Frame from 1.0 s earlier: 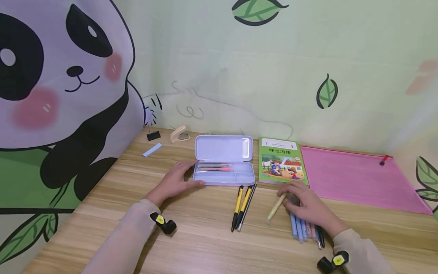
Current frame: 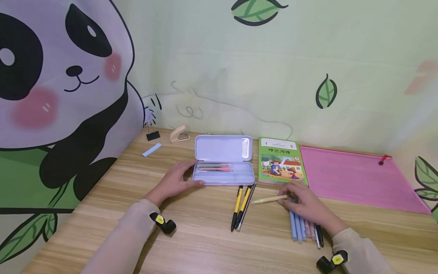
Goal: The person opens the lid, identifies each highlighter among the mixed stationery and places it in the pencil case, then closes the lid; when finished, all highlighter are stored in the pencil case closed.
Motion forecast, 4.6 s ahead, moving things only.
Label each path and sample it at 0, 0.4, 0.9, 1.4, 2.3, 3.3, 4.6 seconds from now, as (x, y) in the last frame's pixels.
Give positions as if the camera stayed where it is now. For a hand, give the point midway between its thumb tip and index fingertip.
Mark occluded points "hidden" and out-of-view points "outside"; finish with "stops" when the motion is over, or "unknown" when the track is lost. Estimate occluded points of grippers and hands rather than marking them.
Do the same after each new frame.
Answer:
yellow highlighter: (270, 199) (267, 198) (269, 191) (270, 181) (216, 162) (216, 166) (217, 169)
right hand: (272, 194) (271, 193) (274, 187) (277, 178) (228, 158) (227, 163) (228, 164)

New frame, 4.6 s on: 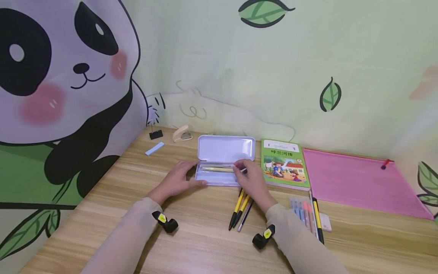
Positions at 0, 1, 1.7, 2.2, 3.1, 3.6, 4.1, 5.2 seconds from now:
blue highlighter: (293, 208) (293, 208) (293, 208) (296, 219) (278, 205) (278, 196) (275, 181) (219, 165)
right hand: (230, 165) (281, 187) (281, 195) (282, 198) (281, 199) (284, 192) (283, 181) (230, 162)

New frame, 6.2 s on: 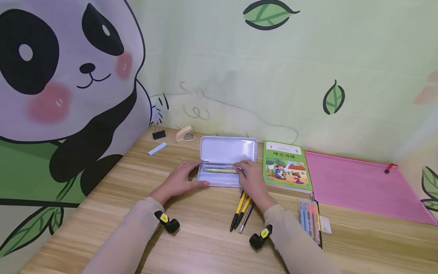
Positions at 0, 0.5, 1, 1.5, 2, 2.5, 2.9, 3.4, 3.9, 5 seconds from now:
blue highlighter: (302, 216) (302, 216) (302, 216) (302, 216) (302, 216) (302, 216) (302, 216) (302, 220) (290, 212) (279, 187)
right hand: (231, 165) (232, 165) (233, 164) (235, 168) (238, 178) (256, 190) (288, 192) (291, 199) (289, 201) (286, 188)

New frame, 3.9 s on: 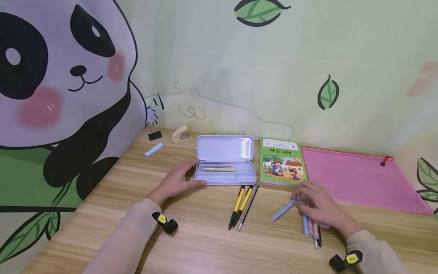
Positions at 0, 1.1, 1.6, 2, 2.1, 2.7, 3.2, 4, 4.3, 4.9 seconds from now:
blue highlighter: (287, 209) (276, 184) (241, 178) (218, 175) (216, 174) (217, 177) stops
right hand: (286, 198) (283, 184) (252, 177) (228, 168) (226, 168) (226, 171) (227, 171) (227, 170) (226, 169) (243, 177)

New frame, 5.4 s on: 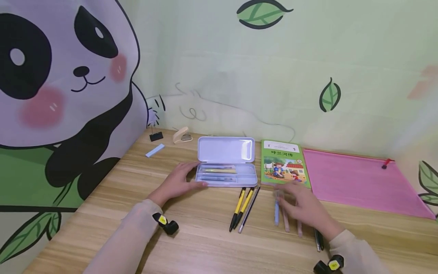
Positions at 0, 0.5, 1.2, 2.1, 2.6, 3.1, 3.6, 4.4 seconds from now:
blue highlighter: (277, 210) (277, 207) (270, 202) (268, 187) (247, 177) (217, 175) stops
right hand: (268, 189) (268, 191) (271, 194) (278, 179) (257, 173) (225, 172) (226, 176) (227, 175)

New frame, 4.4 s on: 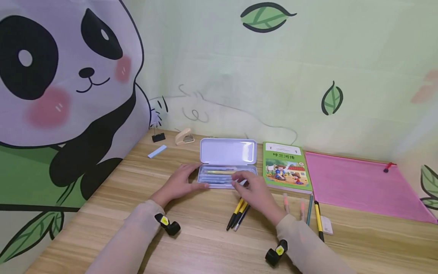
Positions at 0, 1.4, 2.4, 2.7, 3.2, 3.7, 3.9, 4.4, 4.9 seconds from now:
pink highlighter: (286, 204) (286, 213) (281, 210) (283, 204) (289, 191) (271, 185) (253, 181) (221, 177) (217, 179)
right hand: (229, 177) (275, 200) (275, 206) (276, 201) (282, 189) (265, 181) (248, 178) (220, 174) (218, 176)

